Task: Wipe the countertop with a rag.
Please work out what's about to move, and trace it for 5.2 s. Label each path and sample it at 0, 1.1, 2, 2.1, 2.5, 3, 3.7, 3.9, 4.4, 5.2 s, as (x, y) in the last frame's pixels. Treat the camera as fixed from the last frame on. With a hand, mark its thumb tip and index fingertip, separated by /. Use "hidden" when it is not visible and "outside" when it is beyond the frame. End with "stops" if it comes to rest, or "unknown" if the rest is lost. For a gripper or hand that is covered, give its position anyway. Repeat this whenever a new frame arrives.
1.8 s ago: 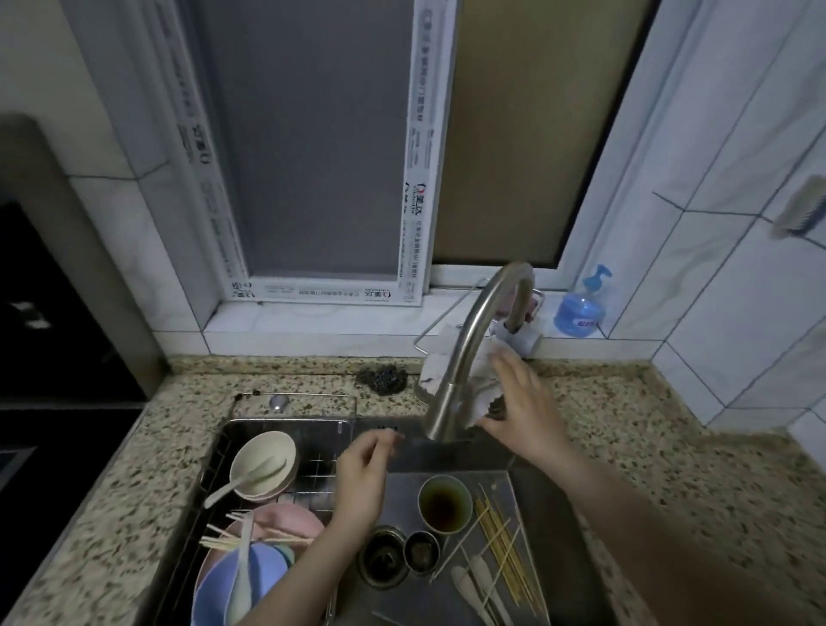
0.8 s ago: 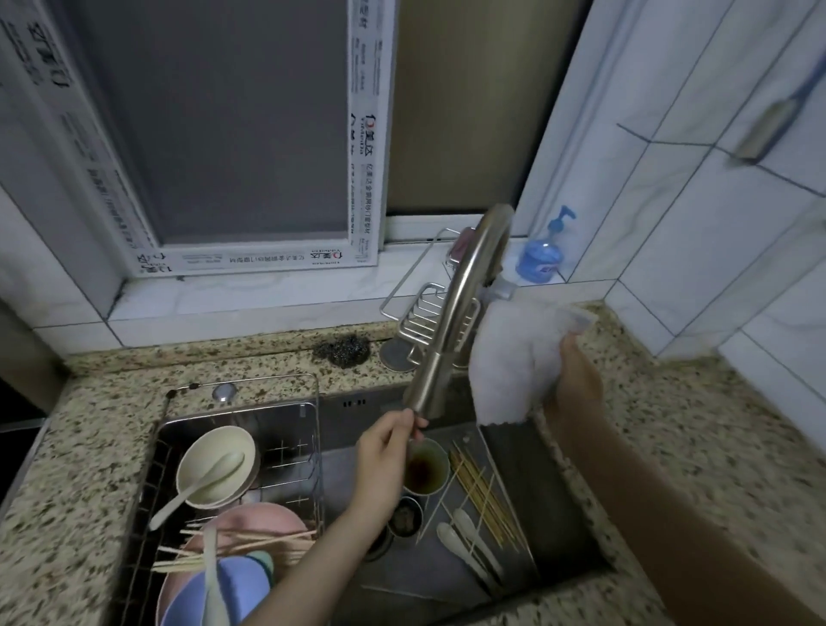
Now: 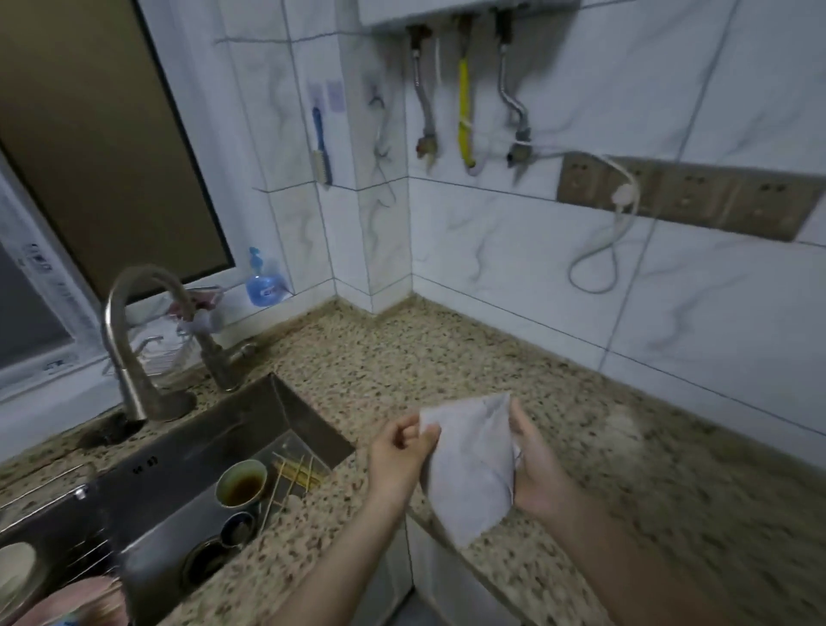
white cleaning rag: (469, 462) outside outside outside outside outside outside outside outside outside
left hand: (433, 431)/(427, 419) (672, 465)/(679, 499) outside outside/(806, 516) outside/(803, 510) outside/(804, 510) outside/(803, 518) outside/(803, 516) outside/(806, 508) outside/(806, 506)
right hand: (512, 405)/(485, 433) outside outside outside outside outside outside outside outside outside

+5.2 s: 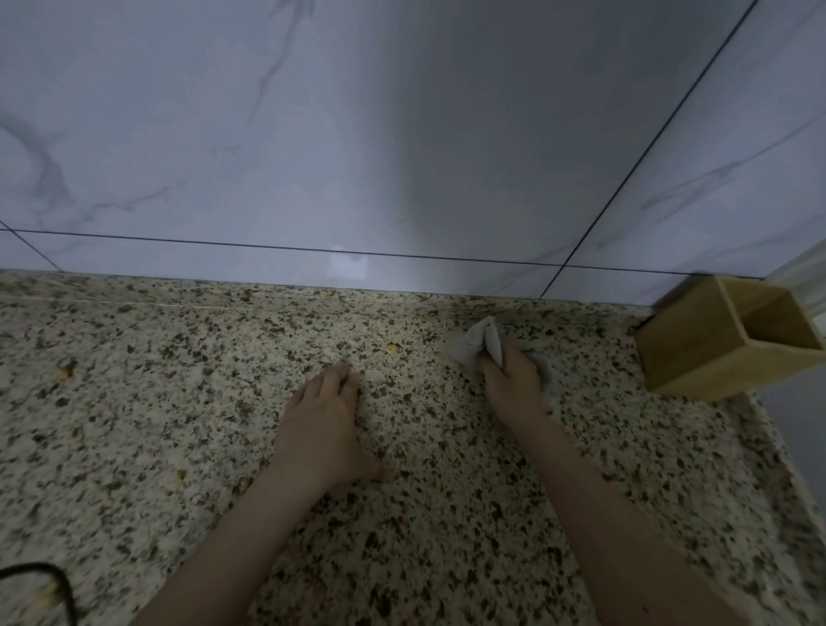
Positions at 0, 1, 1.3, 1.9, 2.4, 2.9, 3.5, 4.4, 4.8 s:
white cleaning rag: (484, 346) (438, 349) (380, 334) (354, 442) (393, 515) (575, 585) (809, 560) (499, 495) (418, 533)
left hand: (401, 462)/(356, 355) (244, 441)/(227, 414) (169, 477)/(175, 473) (115, 502)/(124, 537) (177, 538)/(202, 556) (401, 594)/(382, 619) (560, 617)/outside (307, 610)/outside outside
right hand: (482, 343)/(470, 338) (449, 337)/(459, 323) (376, 329)/(387, 333) (356, 453)/(359, 463) (399, 510)/(385, 497) (610, 578)/(582, 530) (825, 568)/(807, 542) (503, 489)/(510, 456) (412, 526)/(436, 483)

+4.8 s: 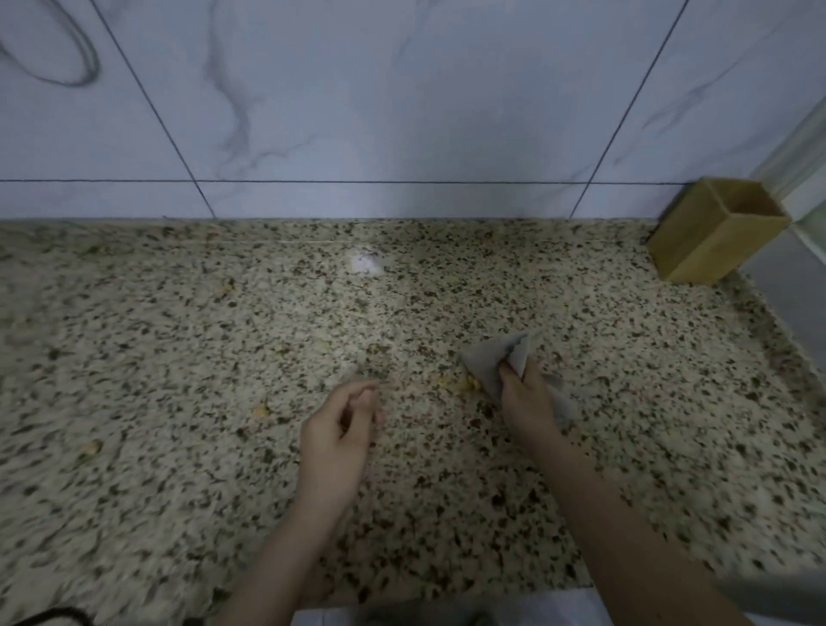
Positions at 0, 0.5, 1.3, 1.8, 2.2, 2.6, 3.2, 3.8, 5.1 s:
white cleaning rag: (506, 364) (431, 377) (611, 368) (799, 394) (744, 417) (663, 406) (428, 382) (341, 374) (281, 360)
left hand: (367, 390)/(386, 390) (292, 397)/(314, 391) (473, 352)/(490, 363) (619, 366)/(643, 379) (628, 370)/(650, 380) (536, 346)/(565, 364) (255, 351)/(285, 355) (142, 344)/(177, 344) (112, 347)/(183, 348)
right hand: (504, 351)/(513, 335) (426, 367)/(438, 347) (640, 349)/(623, 344) (813, 389)/(783, 382) (757, 408)/(731, 405) (673, 393)/(657, 389) (431, 358)/(424, 357) (347, 361)/(364, 358) (287, 354)/(277, 352)

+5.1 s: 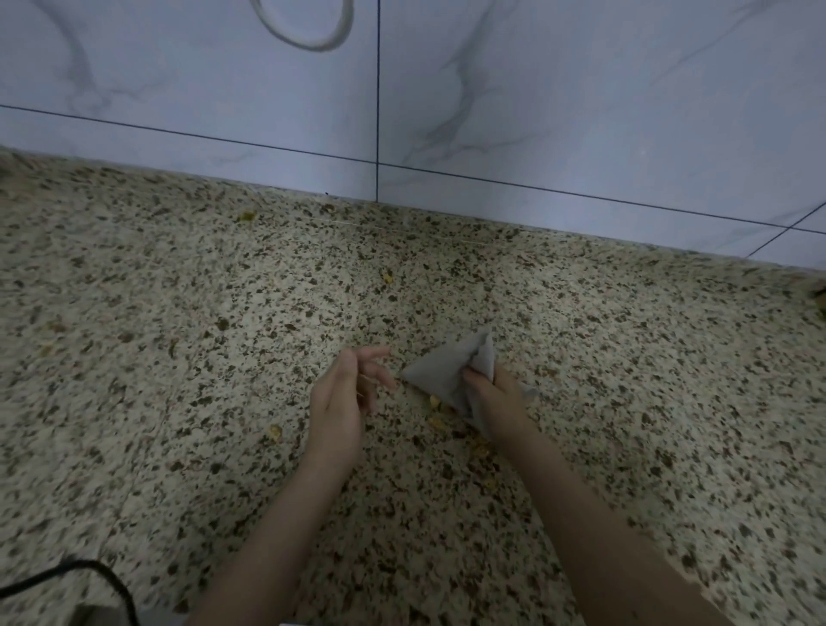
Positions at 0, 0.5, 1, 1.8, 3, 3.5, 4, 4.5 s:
white cleaning rag: (457, 370) (456, 419) (478, 438) (584, 487) (501, 468) (343, 430) (378, 381) (466, 280)
left hand: (347, 345)/(391, 350) (362, 376)/(396, 381) (375, 390)/(410, 395) (455, 388)/(481, 408) (284, 494)/(335, 492) (40, 476)/(111, 471) (61, 373)/(134, 375) (153, 288)/(216, 304)
right hand: (463, 366)/(454, 362) (460, 408)/(471, 428) (481, 426)/(487, 444) (617, 477)/(580, 472) (510, 466)/(504, 455) (346, 423)/(348, 413) (393, 363)/(373, 382) (481, 267)/(483, 258)

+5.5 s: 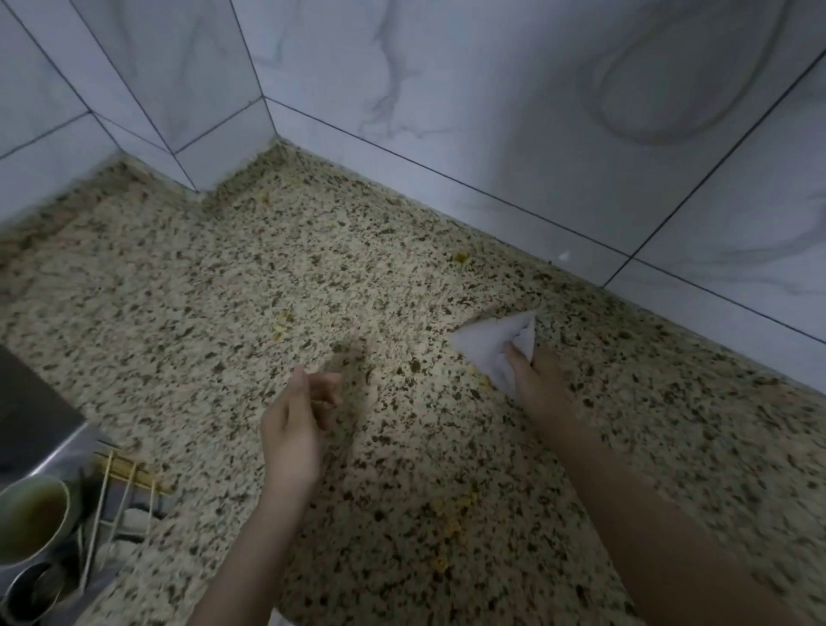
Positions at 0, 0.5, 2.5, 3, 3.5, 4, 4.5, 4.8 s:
white cleaning rag: (498, 346) (461, 449) hidden (340, 192) (285, 160) (262, 198) (314, 283) (359, 342)
left hand: (293, 367)/(340, 380) (251, 435)/(312, 465) (150, 262)/(193, 270) (124, 263)/(161, 266) (63, 252)/(102, 250) (53, 256)/(105, 255) (107, 302)/(170, 306) (150, 360)/(212, 363)
right hand: (505, 343)/(497, 339) (452, 447)/(473, 449) unknown

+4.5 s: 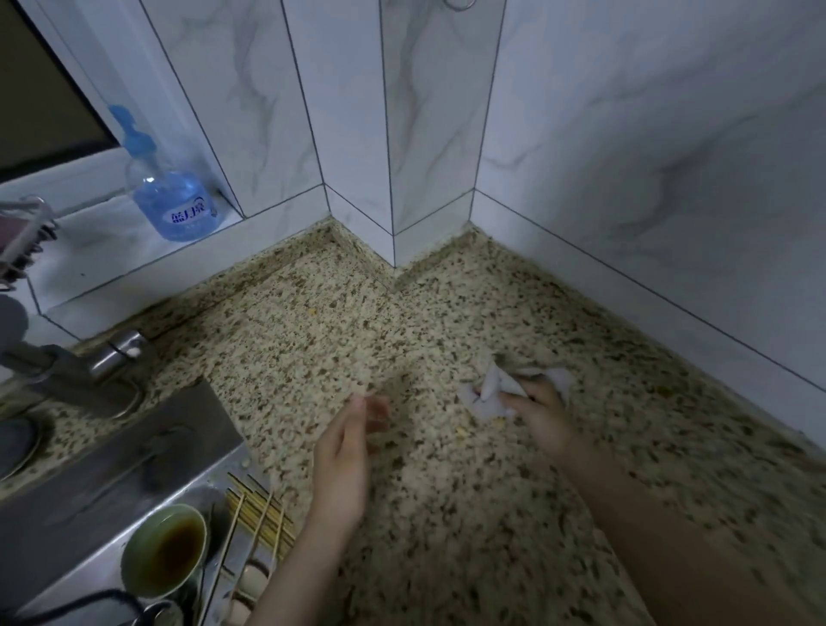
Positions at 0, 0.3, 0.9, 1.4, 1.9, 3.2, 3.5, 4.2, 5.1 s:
white cleaning rag: (505, 390) (550, 471) (637, 532) (478, 354) (326, 276) hidden (521, 475) (639, 612) outside
left hand: (355, 398)/(393, 404) (393, 477)/(438, 487) (387, 519)/(439, 525) (262, 407)/(309, 413) (202, 375)/(248, 382) (296, 454)/(357, 457) (367, 535)/(425, 533) outside outside
right hand: (494, 391)/(487, 399) (543, 480)/(521, 468) (630, 515)/(613, 492) (493, 329)/(477, 335) (322, 265)/(326, 263) unknown

